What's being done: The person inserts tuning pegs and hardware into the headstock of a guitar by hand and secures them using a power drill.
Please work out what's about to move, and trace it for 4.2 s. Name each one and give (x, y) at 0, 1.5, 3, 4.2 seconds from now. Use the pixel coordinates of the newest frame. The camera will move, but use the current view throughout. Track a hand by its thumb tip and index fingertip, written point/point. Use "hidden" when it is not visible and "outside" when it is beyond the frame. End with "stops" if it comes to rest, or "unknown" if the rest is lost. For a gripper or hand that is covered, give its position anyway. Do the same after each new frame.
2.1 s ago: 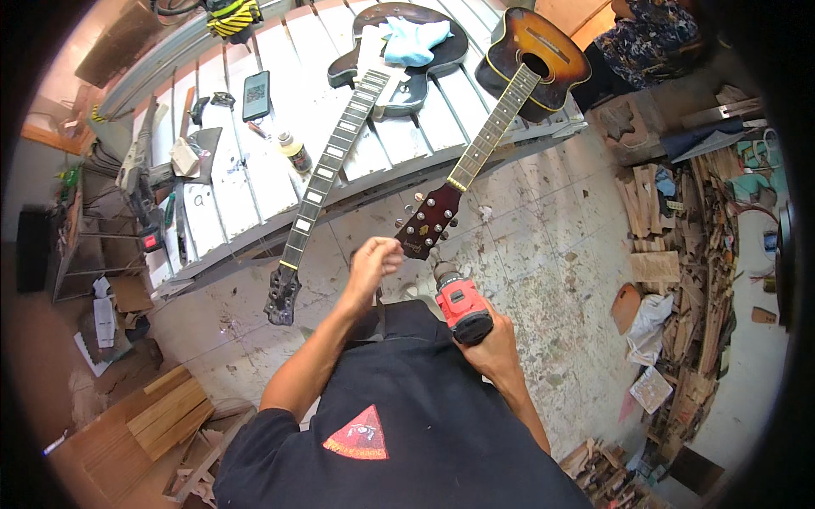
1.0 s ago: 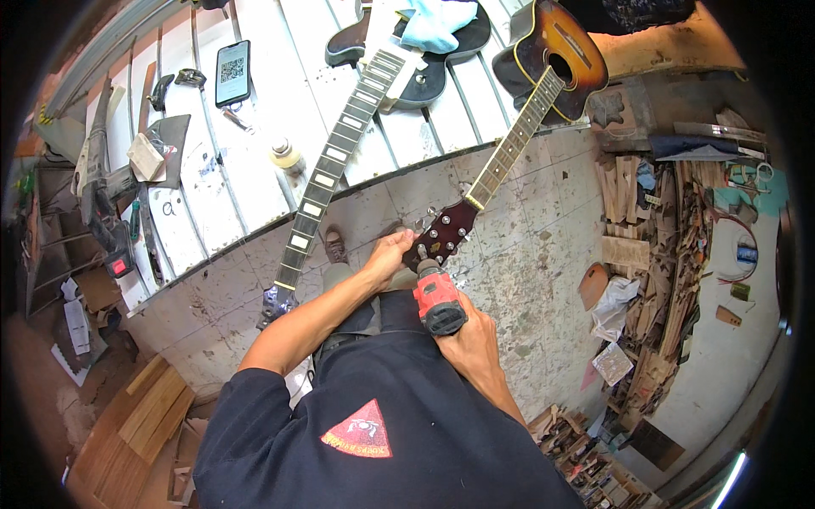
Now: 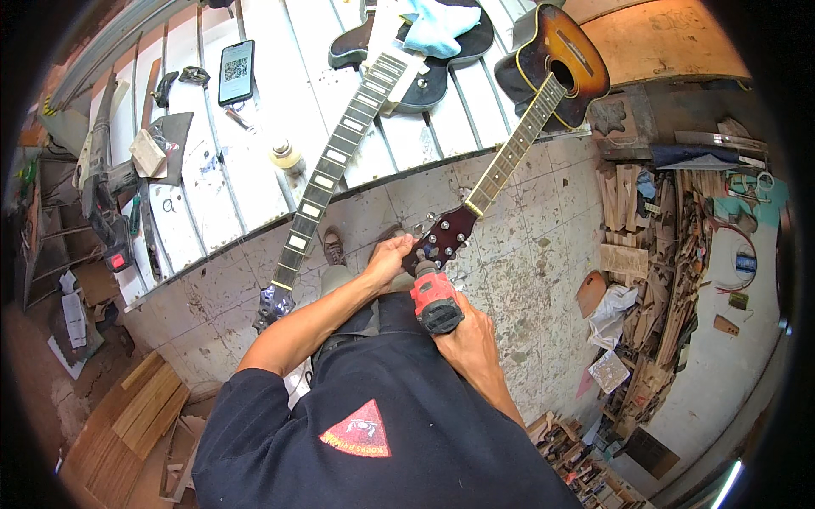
right hand: (432, 319)/(449, 299) (435, 315)/(448, 295) (440, 316)/(450, 299) (459, 323)/(455, 295)

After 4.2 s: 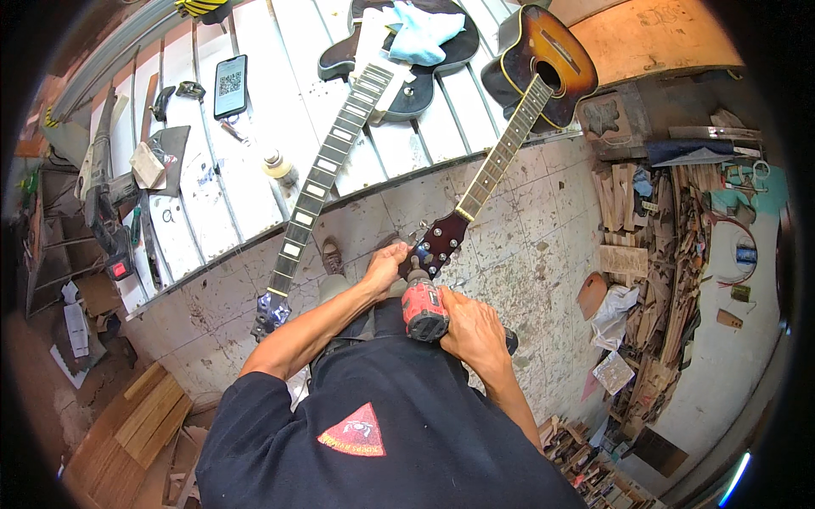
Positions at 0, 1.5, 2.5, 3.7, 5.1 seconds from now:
red and black cordless drill: (423, 307) (453, 295) (449, 284) stops
left hand: (405, 243)/(415, 250) (411, 226)/(424, 239) (415, 230)/(424, 242) stops
right hand: (453, 326)/(449, 298) (464, 316)/(466, 295) (457, 303)/(462, 289) stops

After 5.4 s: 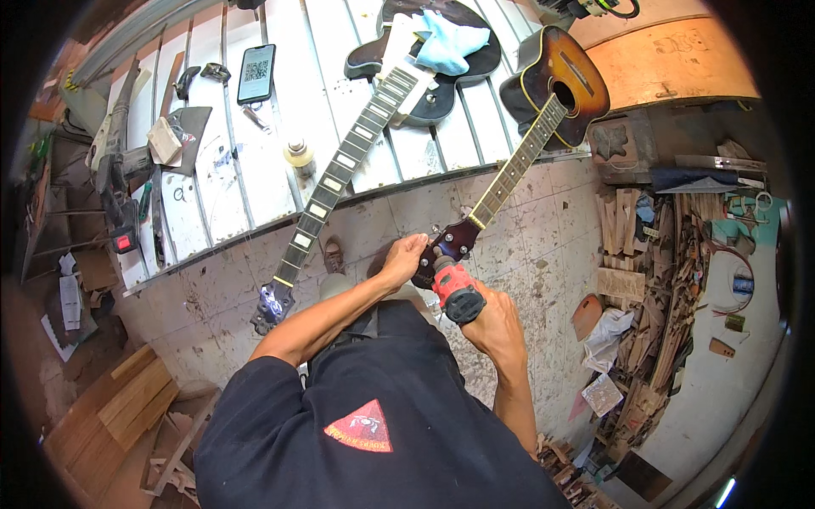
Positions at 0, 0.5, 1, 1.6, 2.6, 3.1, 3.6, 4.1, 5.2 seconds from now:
red and black cordless drill: (456, 290) (455, 291) (454, 291) (454, 290) (485, 277) (474, 271) stops
left hand: (424, 234)/(432, 247) (423, 234)/(431, 246) (422, 234)/(430, 246) (423, 233)/(429, 247) (431, 218)/(439, 233) (435, 222)/(439, 230) stops
right hand: (458, 306)/(468, 294) (460, 305)/(469, 294) (466, 307)/(469, 293) (466, 307)/(467, 290) (484, 306)/(494, 297) (478, 296)/(481, 280) stops

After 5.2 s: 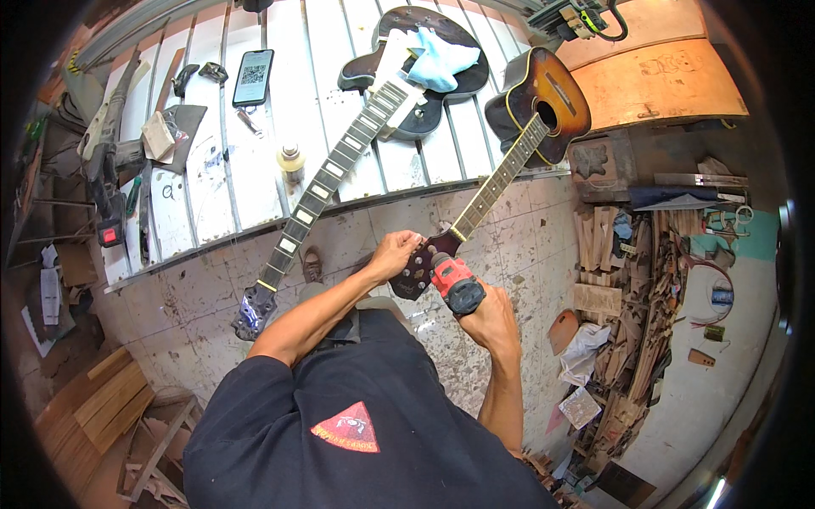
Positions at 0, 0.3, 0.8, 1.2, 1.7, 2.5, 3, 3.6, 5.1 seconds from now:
red and black cordless drill: (456, 284) (456, 283) (456, 284) (455, 284) (455, 282) (451, 285) (471, 289) (472, 301) (471, 298)
left hand: (418, 235)/(423, 244) (417, 235)/(423, 242) (417, 234)/(423, 243) (418, 234)/(423, 245) (417, 235)/(422, 243) (418, 235)/(423, 243) (417, 234)/(423, 243) (423, 234)/(437, 258) (447, 222)/(452, 255)
right hand: (462, 303)/(464, 289) (461, 305)/(467, 294) (461, 306)/(468, 295) (461, 305)/(469, 296) (460, 304)/(467, 295) (459, 303)/(463, 289) (470, 313)/(478, 301) (469, 328)/(480, 322) (470, 321)/(477, 310)

